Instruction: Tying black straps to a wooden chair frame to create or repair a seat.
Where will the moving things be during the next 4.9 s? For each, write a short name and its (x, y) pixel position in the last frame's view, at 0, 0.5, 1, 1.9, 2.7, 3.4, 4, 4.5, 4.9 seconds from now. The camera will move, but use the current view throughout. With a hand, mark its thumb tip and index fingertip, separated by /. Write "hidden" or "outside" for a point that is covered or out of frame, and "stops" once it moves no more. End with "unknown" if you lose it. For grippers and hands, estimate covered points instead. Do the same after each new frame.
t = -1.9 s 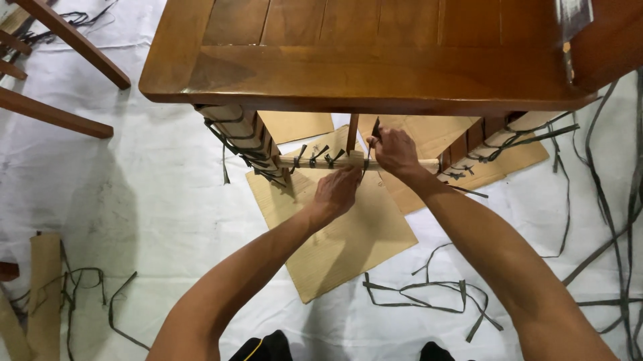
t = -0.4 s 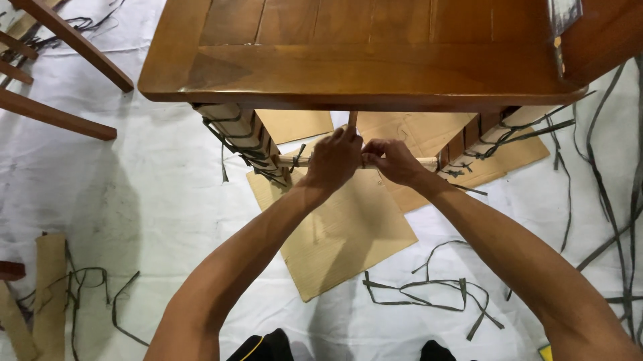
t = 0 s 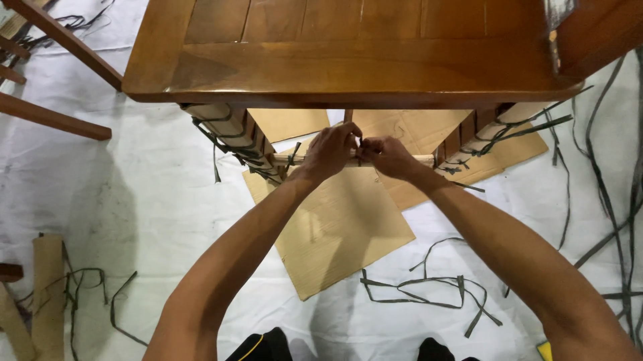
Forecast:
short black strap: (360, 150) (357, 165) (363, 160) (365, 159) (338, 154) stops
thin black strap: (440, 241) (440, 241) (440, 241) (440, 241) (425, 221) (431, 229) (408, 223) (418, 213) (417, 190)
left hand: (351, 136)/(357, 138) (357, 160)/(364, 145) (362, 159)/(365, 151) (349, 166)/(348, 162) (349, 339)/(374, 333) (389, 256)/(399, 249) (346, 271)/(352, 269) (399, 211)/(407, 212) (386, 204)/(397, 207)
right hand: (361, 152)/(361, 158) (366, 160)/(365, 160) (364, 159)/(365, 151) (376, 150)/(379, 148) (440, 226)/(435, 217) (446, 231)/(440, 225) (421, 224)/(420, 219) (428, 216)/(425, 214) (413, 167)/(422, 164)

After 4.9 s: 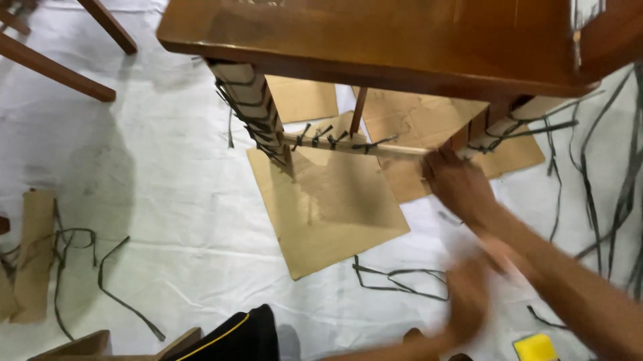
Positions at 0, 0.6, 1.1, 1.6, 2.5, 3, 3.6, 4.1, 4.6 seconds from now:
thin black strap: (434, 191) (408, 124) (392, 159) (376, 172) (386, 169) (396, 158) (400, 152) (385, 161) (388, 159)
left hand: (399, 203)/(409, 206) (365, 170)/(359, 165) (375, 172)/(374, 176) (371, 179)/(375, 178) (389, 153)/(383, 154) (393, 160)/(389, 167) (394, 164)/(389, 164) (390, 173)/(382, 172) (392, 192)/(388, 191)
right hand: (427, 169)/(435, 167) (417, 125)/(414, 128) (389, 156)/(390, 151) (382, 169)/(384, 176) (376, 178)/(375, 184) (385, 152)/(387, 154) (386, 197)/(389, 197) (382, 173)/(382, 169) (387, 144)/(392, 145)

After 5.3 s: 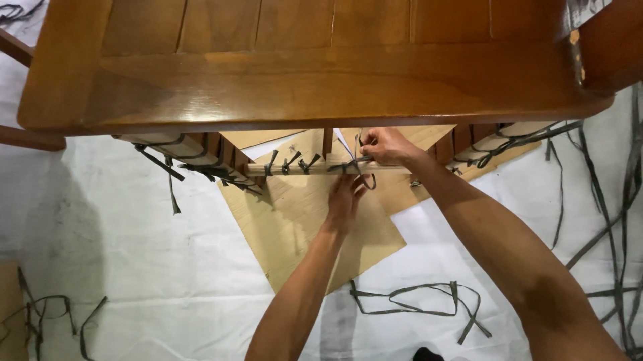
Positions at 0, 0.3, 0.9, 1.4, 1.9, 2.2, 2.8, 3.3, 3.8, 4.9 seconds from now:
thin black strap: (360, 168) (360, 167) (365, 157) (368, 149) (367, 163) (364, 170) (365, 166) (364, 169) (368, 164) (365, 168)
left hand: (350, 173)/(354, 167) (359, 184)/(362, 176) (356, 129)/(355, 132) (371, 115)/(365, 119) (336, 189)/(339, 188) (359, 181)/(357, 176) (360, 173)/(360, 175) (364, 191)/(363, 196) (359, 158)/(360, 158) (364, 171)/(374, 169)
right hand: (361, 155)/(362, 151) (362, 151)/(364, 149) (368, 126)/(373, 130) (363, 145)/(373, 138) (360, 142)/(365, 142) (360, 153)/(363, 158) (359, 141)/(359, 144) (370, 161)/(367, 157) (370, 165)/(366, 165) (378, 176)/(369, 171)

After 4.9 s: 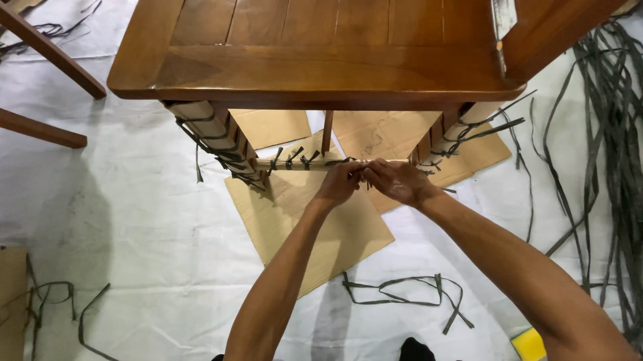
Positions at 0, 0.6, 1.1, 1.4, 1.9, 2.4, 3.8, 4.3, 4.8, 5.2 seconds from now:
thin black strap: (362, 170) (362, 166) (365, 166) (366, 165) (365, 166) (363, 157) (359, 163) (365, 160) stops
left hand: (361, 174)/(369, 173) (352, 188)/(352, 188) (358, 193)/(359, 193) (357, 194)/(359, 194) (356, 192)/(356, 192) (359, 163)/(357, 165) (345, 162)/(350, 160) (362, 163)/(359, 154) (362, 156)/(365, 153) (362, 160)/(367, 159)
right hand: (372, 177)/(365, 172) (369, 148)/(376, 148) (366, 143)/(370, 141) (371, 164)/(376, 162) (367, 159)/(369, 156) (367, 161)/(360, 158) (363, 159)/(360, 163) (364, 166)/(364, 162) (367, 170)/(370, 161) (368, 164)/(373, 163)

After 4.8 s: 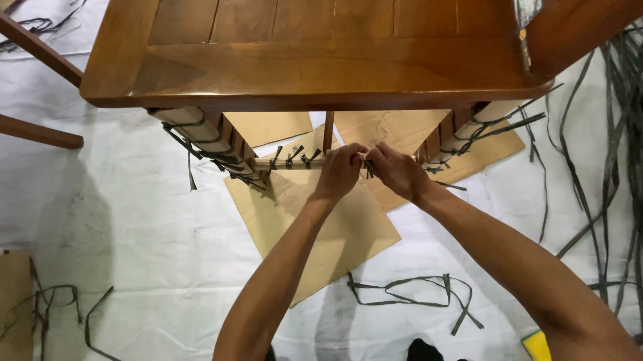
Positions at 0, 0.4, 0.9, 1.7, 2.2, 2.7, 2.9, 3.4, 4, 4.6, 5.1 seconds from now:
flat black strap: (409, 279) (409, 279) (409, 279) (409, 279) (409, 279) (409, 279) (402, 273) (385, 220) (384, 256) (405, 190) (377, 214)
long black strap: (404, 303) (404, 303) (404, 303) (404, 303) (404, 303) (404, 303) (404, 303) (418, 281) (438, 287) stops
left hand: (365, 154)/(368, 151) (365, 159)/(370, 158) (364, 160)/(366, 156) (364, 162)/(363, 161) (363, 159)/(364, 157) (336, 232)/(339, 224) (342, 230)/(345, 224) (372, 234)/(371, 227) (357, 220)/(352, 219) (370, 144)/(369, 145) (378, 154)/(375, 153)
right hand: (370, 169)/(373, 159) (371, 164)/(376, 162) (374, 164)/(377, 161) (372, 165)/(378, 166) (376, 181)/(378, 174) (414, 277)/(406, 258) (419, 271)/(408, 256) (399, 225)/(400, 222) (403, 239)/(404, 215) (400, 201)/(393, 205) (381, 176)/(372, 175)

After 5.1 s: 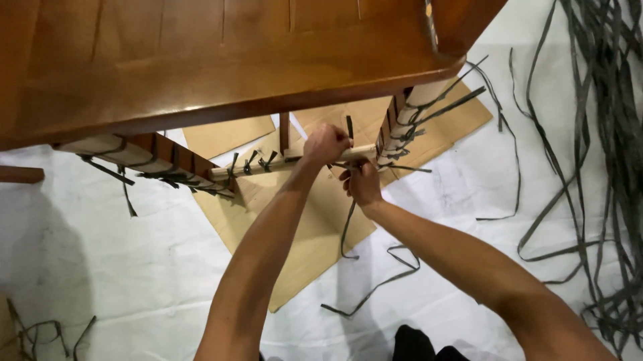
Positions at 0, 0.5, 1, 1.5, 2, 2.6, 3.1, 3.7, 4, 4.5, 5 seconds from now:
flat black strap: (352, 206) (348, 150) (352, 144) (351, 135) (357, 152) (355, 158) (352, 164) (344, 156) (352, 149) (349, 163) (350, 158)
left hand: (350, 143)/(348, 142) (348, 143)/(346, 141) (347, 146)/(349, 144) (350, 155)/(352, 150) (350, 150)/(350, 146) (356, 146)/(350, 143) (353, 133)/(345, 139) (346, 145)/(347, 144) (346, 136)/(348, 132) (341, 122)/(342, 122) (332, 108)/(333, 114)
right hand: (353, 166)/(345, 166) (359, 151)/(357, 159) (357, 94)/(349, 102) (359, 96)/(346, 105) (364, 179)/(364, 178) (350, 169)/(349, 165) (355, 199)/(354, 203) (351, 127)/(350, 140) (356, 152)/(354, 150) (358, 179)/(355, 176) (358, 191)/(355, 186)

